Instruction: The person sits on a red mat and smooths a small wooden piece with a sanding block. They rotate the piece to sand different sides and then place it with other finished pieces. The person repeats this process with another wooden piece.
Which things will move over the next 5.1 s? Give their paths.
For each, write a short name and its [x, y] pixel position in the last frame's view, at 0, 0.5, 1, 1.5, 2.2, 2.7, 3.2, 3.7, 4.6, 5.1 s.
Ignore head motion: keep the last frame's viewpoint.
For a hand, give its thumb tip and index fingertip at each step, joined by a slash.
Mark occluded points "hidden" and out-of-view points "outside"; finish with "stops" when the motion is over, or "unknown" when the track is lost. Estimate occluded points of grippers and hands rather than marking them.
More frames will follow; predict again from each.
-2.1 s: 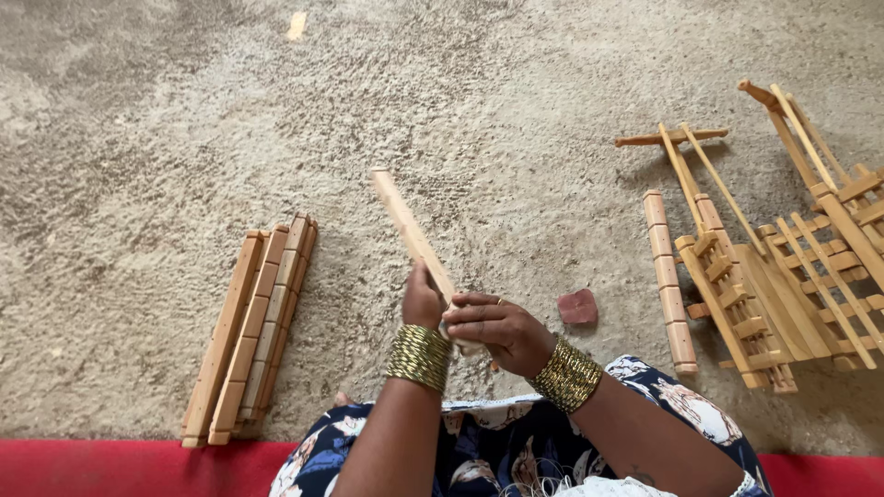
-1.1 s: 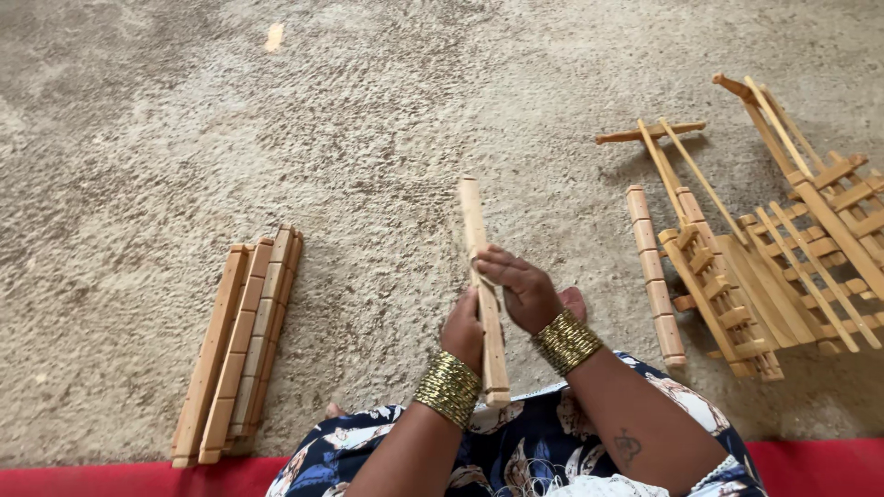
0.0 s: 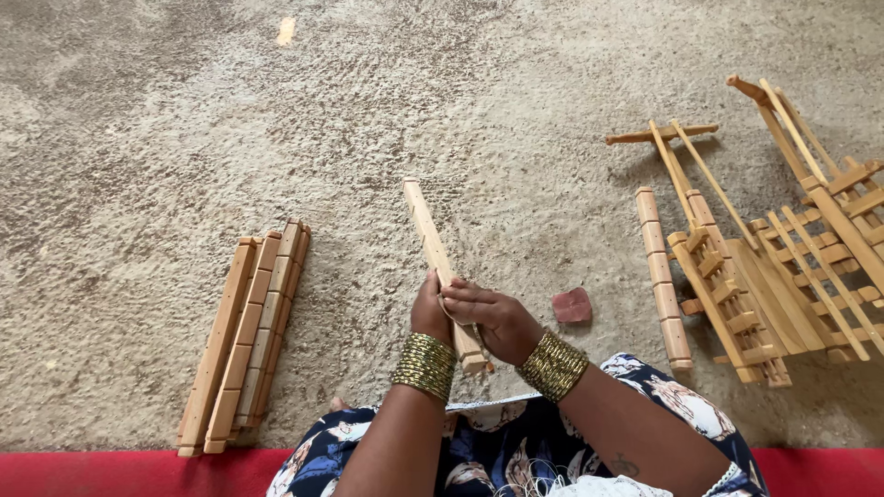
grooved wooden stick: [441, 268] [456, 270] [473, 275] [420, 261] [411, 269] [454, 277] [422, 270] [383, 270] [361, 265] [359, 276]
reddish sandpaper piece: [446, 302] [458, 291] [474, 280] [433, 329] [437, 322] [458, 295] [445, 307] [433, 331] [444, 318] [448, 313]
left hand: [430, 273]/[458, 277] [450, 275]/[477, 280] [460, 276]/[486, 280] [406, 264]/[439, 267] [394, 270]/[426, 270] [438, 278]/[471, 280] [408, 278]/[441, 279] [363, 270]/[396, 268] [389, 270]/[394, 270] [383, 273]/[390, 274]
right hand: [467, 311]/[452, 302] [472, 296]/[457, 296] [485, 288]/[466, 278] [451, 348]/[437, 328] [457, 333]/[439, 317] [465, 308]/[453, 292] [453, 321]/[439, 311] [459, 332]/[430, 326] [465, 333]/[442, 306] [467, 326]/[448, 297]

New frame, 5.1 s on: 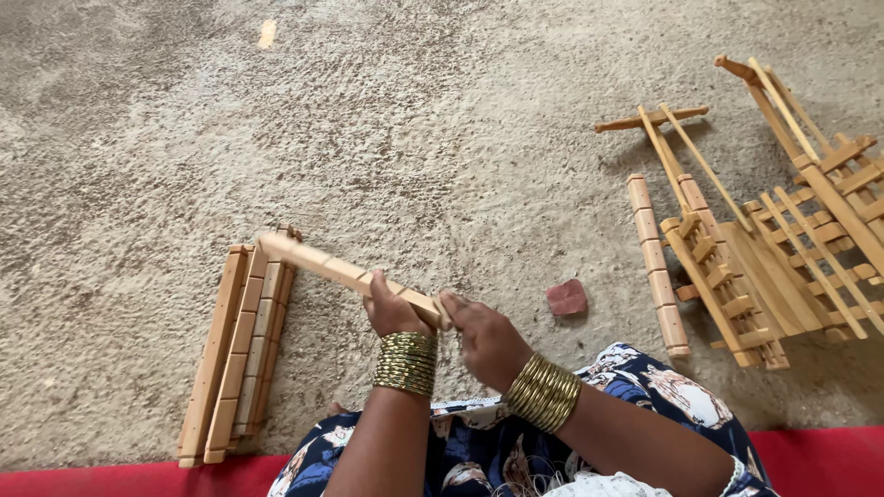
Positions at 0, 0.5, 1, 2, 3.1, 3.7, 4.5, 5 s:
grooved wooden stick: [354, 277] [357, 263] [433, 254] [493, 292] [391, 287] [396, 294] stops
reddish sandpaper piece: [443, 311] [446, 314] [447, 294] [495, 251] hidden hidden hidden hidden
left hand: [377, 274]/[384, 275] [379, 268]/[382, 268] [422, 268]/[449, 268] [494, 302]/[500, 301] [395, 265]/[417, 264] [401, 285]/[409, 270] [397, 281]/[392, 277] [405, 287]/[394, 280]
right hand: [463, 323]/[442, 295] [469, 324]/[447, 295] [467, 305]/[444, 284] [504, 253]/[487, 239] [497, 270]/[478, 252] [478, 285]/[451, 269] [481, 282]/[451, 269] [506, 269]/[487, 248]

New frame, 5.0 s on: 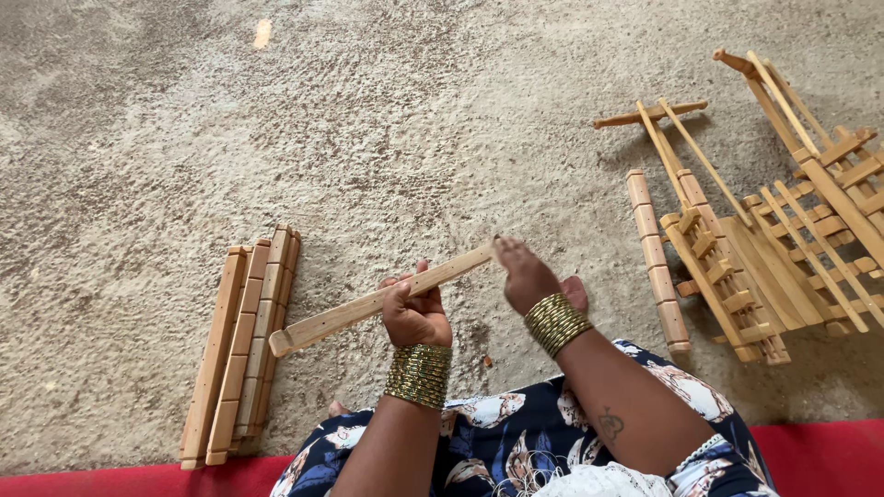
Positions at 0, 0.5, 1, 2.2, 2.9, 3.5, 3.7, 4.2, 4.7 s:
left hand: [405, 286]/[393, 279] [400, 285]/[387, 278] [410, 285]/[408, 279] [384, 278]/[396, 278] [411, 275]/[400, 276] [419, 280]/[404, 273] [411, 277]/[412, 274] [384, 279]/[389, 279] [375, 280]/[388, 284]
right hand: [505, 267]/[487, 245] [493, 270]/[471, 258] [459, 292]/[444, 271] [498, 272]/[477, 253] [498, 261]/[479, 248] [511, 268]/[492, 251] [472, 280]/[453, 272] [498, 272]/[481, 257] [498, 268]/[475, 257]

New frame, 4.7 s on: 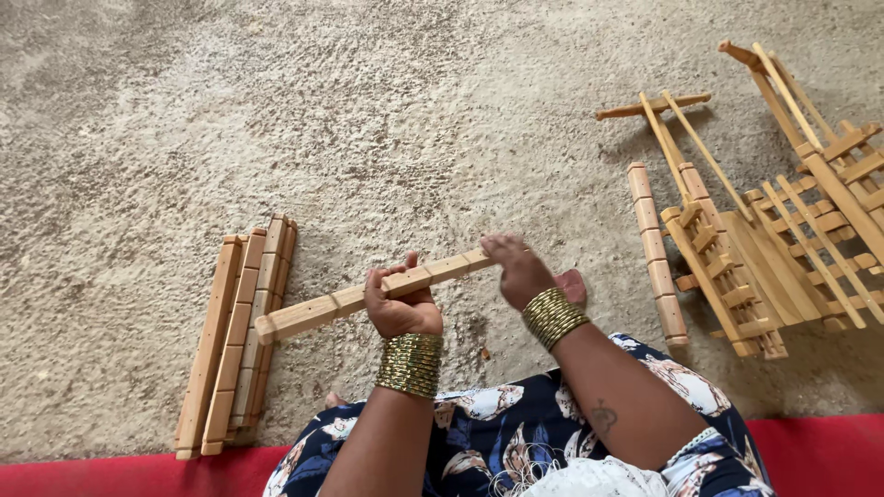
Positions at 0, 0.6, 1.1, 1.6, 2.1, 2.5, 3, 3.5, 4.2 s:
grooved wooden stick: [380, 290] [378, 292] [388, 288] [352, 283] [325, 300] [338, 304] [329, 303] [323, 301] [331, 282]
reddish sandpaper piece: hidden hidden [432, 277] [466, 263] [468, 255] [428, 286] [464, 256] [470, 262] hidden
left hand: [373, 271]/[385, 275] [375, 271]/[383, 275] [399, 270]/[394, 270] [357, 258]/[363, 263] [387, 269]/[377, 267] [407, 282]/[390, 271] [376, 260]/[378, 269] [376, 257]/[383, 270] [390, 250]/[395, 261]
right hand: [497, 261]/[474, 249] [485, 265]/[462, 257] [463, 289]/[444, 261] [465, 273]/[459, 253] [475, 270]/[462, 246] [452, 290]/[434, 270] [482, 276]/[465, 249] [477, 272]/[465, 245] [488, 291]/[466, 273]

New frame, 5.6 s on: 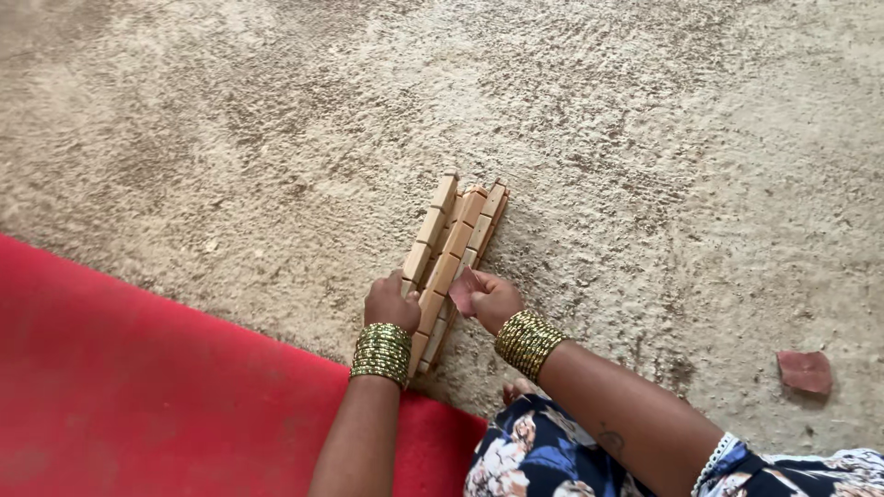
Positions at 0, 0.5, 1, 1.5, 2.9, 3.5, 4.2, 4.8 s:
grooved wooden stick: hidden hidden hidden hidden outside [810, 315] [652, 260] [708, 287]
reddish sandpaper piece: [466, 290] [465, 288] [462, 291] [683, 340] [824, 416] [820, 379] [666, 332] [701, 319]
left hand: [416, 295]/[401, 272] [432, 292]/[417, 279] [444, 296]/[423, 264] [675, 347]/[675, 297] [822, 378]/[837, 412] [748, 343]/[758, 351] [626, 318]/[605, 291] [650, 306]/[659, 308]
right hand: [472, 294]/[452, 274] [467, 292]/[452, 285] [465, 293]/[453, 281] [688, 349]/[686, 319] [828, 407]/[816, 393] [835, 385]/[819, 370] [676, 339]/[665, 317] [709, 336]/[695, 316]

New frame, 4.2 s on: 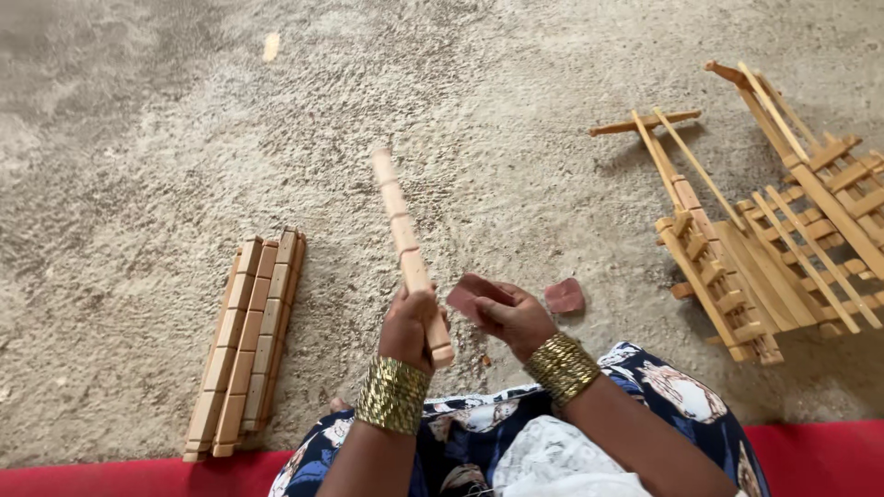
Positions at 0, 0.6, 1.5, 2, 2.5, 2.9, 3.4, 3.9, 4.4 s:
grooved wooden stick: [409, 251] [464, 259] [446, 259] [464, 267] [420, 263] [454, 274] [475, 276] [421, 258] [411, 263]
reddish sandpaper piece: [475, 298] [481, 280] [452, 299] [470, 281] [434, 329] [453, 295] [476, 270] [436, 322] [429, 333]
left hand: [431, 301]/[421, 284] [452, 283]/[467, 281] [431, 281]/[457, 282] [448, 290]/[472, 304] [409, 280]/[436, 286] [440, 289]/[465, 296] [457, 292]/[480, 302] [410, 278]/[434, 271] [404, 277]/[425, 265]
right hand: [480, 301]/[474, 286] [491, 290]/[474, 279] [463, 305]/[445, 300] [482, 295]/[459, 287] [463, 318]/[442, 316] [466, 305]/[451, 299] [487, 287]/[463, 278] [457, 318]/[439, 315] [463, 326]/[440, 321]

